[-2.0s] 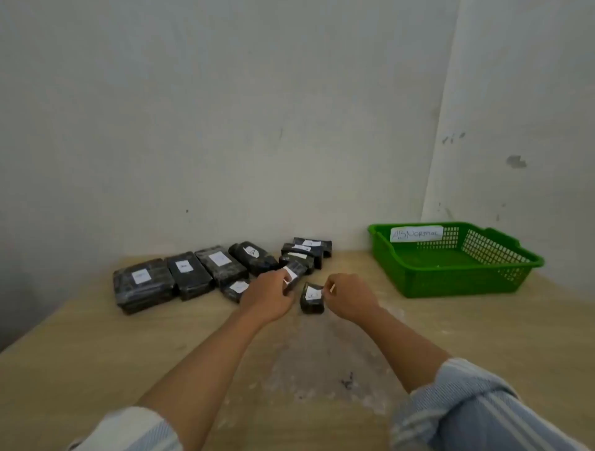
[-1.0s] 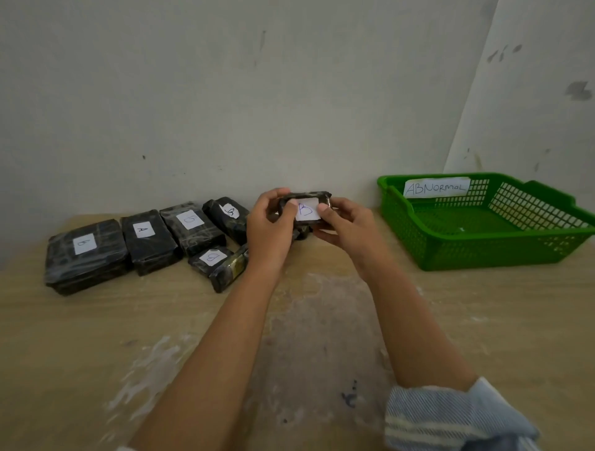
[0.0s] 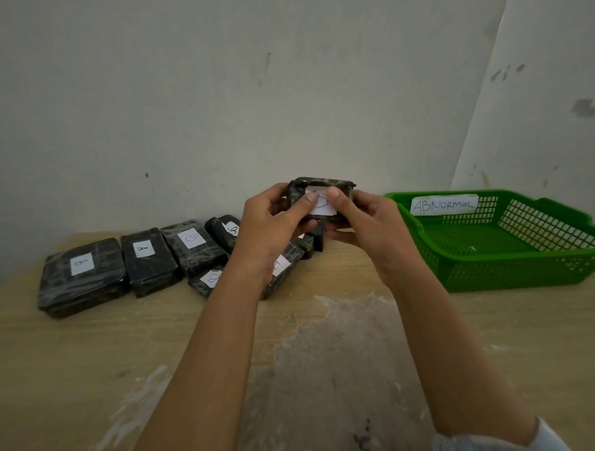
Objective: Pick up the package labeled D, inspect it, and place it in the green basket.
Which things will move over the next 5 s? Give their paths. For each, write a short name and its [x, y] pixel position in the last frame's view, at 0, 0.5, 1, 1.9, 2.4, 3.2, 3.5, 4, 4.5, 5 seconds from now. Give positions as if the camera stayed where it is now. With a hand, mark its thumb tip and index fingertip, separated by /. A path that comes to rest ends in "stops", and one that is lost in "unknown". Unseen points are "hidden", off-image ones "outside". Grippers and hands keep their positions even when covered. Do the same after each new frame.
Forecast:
left hand: [312, 196]/[314, 191] [314, 200]/[315, 195] [312, 184]/[322, 192] [319, 191]/[315, 185] [320, 197]/[310, 186] [322, 200]/[312, 166] [318, 196]/[312, 184] [318, 199]/[310, 185] [314, 191]/[315, 193] [316, 189]/[316, 190]
right hand: [331, 192]/[324, 200] [325, 210]/[323, 202] [337, 213]/[333, 192] [330, 199]/[332, 184] [337, 202]/[338, 181] [335, 196]/[335, 185] [333, 196]/[330, 188] [330, 205]/[330, 187] [331, 210]/[333, 186] [333, 198]/[334, 183]

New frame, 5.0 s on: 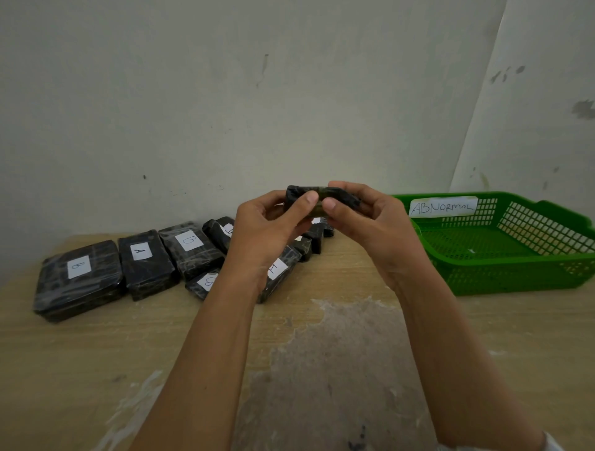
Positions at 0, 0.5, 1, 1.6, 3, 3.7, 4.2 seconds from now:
small black package with white label: [322, 199] [310, 202] [319, 199] [319, 202] [326, 205] [321, 203] [322, 198]
left hand: [311, 195]/[311, 195] [310, 193]/[303, 188] [302, 177]/[312, 187] [310, 194]/[310, 187] [305, 210]/[312, 195] [303, 183]/[310, 180] [318, 230]/[314, 181]
right hand: [328, 204]/[330, 188] [339, 199]/[336, 179] [333, 200]/[327, 195] [328, 208]/[327, 197] [341, 186]/[334, 207] [332, 190]/[343, 207] [354, 190]/[337, 192]

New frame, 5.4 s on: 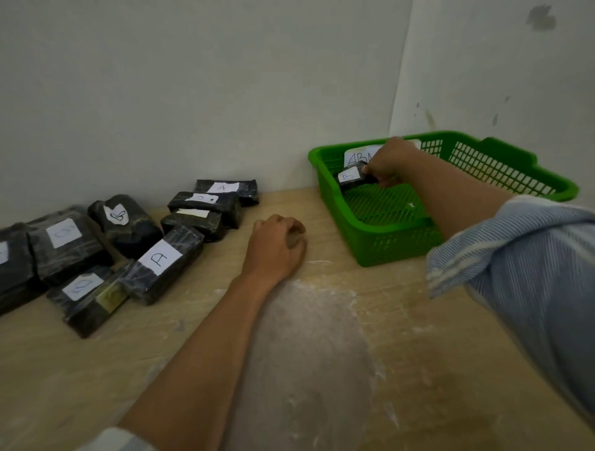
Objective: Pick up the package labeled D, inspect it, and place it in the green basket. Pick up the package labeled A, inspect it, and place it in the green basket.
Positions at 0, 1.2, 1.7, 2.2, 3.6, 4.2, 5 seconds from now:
small black package with white label: [355, 176] [330, 204] stops
black box package labeled A: [163, 262] [158, 257] [162, 225] [124, 186] [106, 172] [110, 160] [116, 172]
left hand: [304, 239]/[303, 234] [179, 261]/[142, 230] [154, 255]/[140, 210] [90, 185]/[106, 167] [80, 166]/[76, 143] [54, 174]/[86, 144] [97, 174]/[90, 151]
right hand: [363, 164]/[365, 163] [222, 241]/[213, 243] [182, 221]/[207, 198] [156, 178]/[178, 152] [151, 156]/[173, 116] [176, 193]/[178, 129] [142, 175]/[162, 122]

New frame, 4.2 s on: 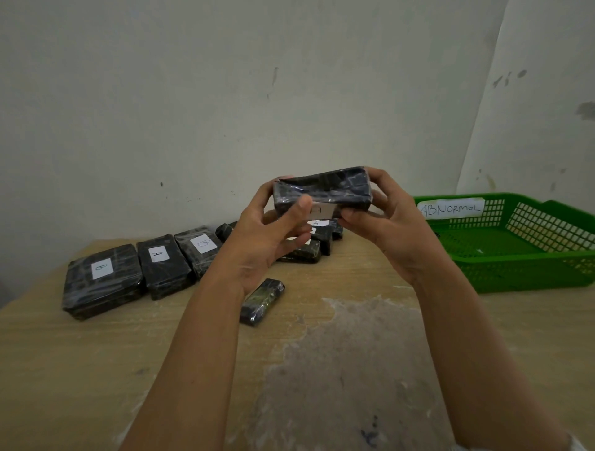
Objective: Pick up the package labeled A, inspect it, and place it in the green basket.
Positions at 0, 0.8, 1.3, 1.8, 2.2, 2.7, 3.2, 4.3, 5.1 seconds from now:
left hand: [307, 197]/[300, 184] [307, 201]/[302, 188] [295, 197]/[297, 191] [311, 206]/[303, 193] [329, 209]/[291, 175] [307, 200]/[298, 186] [311, 194]/[303, 186] [311, 197]/[305, 192] [312, 193]/[301, 182]
right hand: [342, 216]/[347, 179] [331, 203]/[341, 174] [343, 197]/[335, 193] [335, 196]/[339, 193] [334, 209]/[344, 173] [327, 203]/[337, 178] [329, 194]/[334, 191] [336, 212]/[342, 173] [325, 201]/[330, 192]

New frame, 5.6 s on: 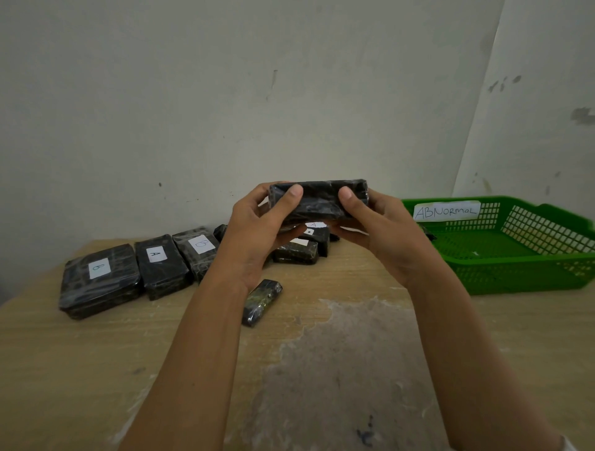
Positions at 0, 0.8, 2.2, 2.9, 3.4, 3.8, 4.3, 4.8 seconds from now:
black box package labeled A: [319, 200] [313, 199] [297, 196] [311, 201] [313, 204] [319, 188] [357, 212] [456, 218]
left hand: [298, 188]/[299, 189] [288, 169]/[305, 186] [313, 213]/[304, 178] [315, 195]/[323, 179] [315, 184]/[323, 172] [273, 187]/[284, 175] [312, 200]/[317, 209] [383, 278]/[379, 272]
right hand: [343, 190]/[331, 195] [323, 197]/[316, 178] [316, 207]/[309, 176] [324, 207]/[321, 182] [332, 197]/[328, 187] [369, 182]/[347, 184] [361, 234]/[352, 192] [469, 230]/[459, 208]

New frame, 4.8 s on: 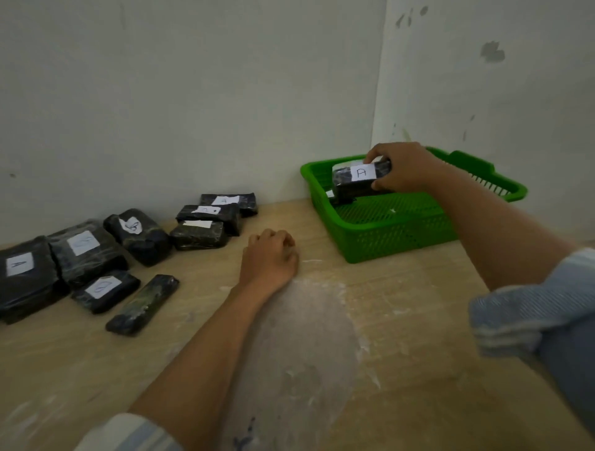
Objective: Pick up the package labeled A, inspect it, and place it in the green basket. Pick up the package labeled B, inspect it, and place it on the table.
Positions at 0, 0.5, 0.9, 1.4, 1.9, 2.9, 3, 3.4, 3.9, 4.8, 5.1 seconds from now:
black box package labeled A: [361, 177] [348, 199] stops
slim black package with yellow B label: [143, 305] [143, 305] [143, 305] [143, 293] [146, 268] [135, 197] [132, 194] [127, 189] [127, 189] [116, 177] [120, 171]
left hand: [295, 250]/[293, 244] [296, 248]/[292, 239] [292, 253]/[290, 245] [173, 289]/[158, 267] [132, 260]/[149, 265] [139, 200]/[122, 182] [141, 197]/[121, 180] [125, 182]/[116, 176] [120, 178]/[114, 179] [95, 174]/[117, 168] [107, 184]/[116, 160]
right hand: [377, 187]/[367, 164] [357, 208]/[344, 186] [332, 177]/[328, 157] [199, 269]/[193, 263] [173, 267]/[176, 245] [169, 197]/[180, 181] [155, 195]/[176, 175] [148, 189]/[172, 169] [144, 183]/[173, 172] [168, 182]/[164, 149] [148, 179]/[166, 146]

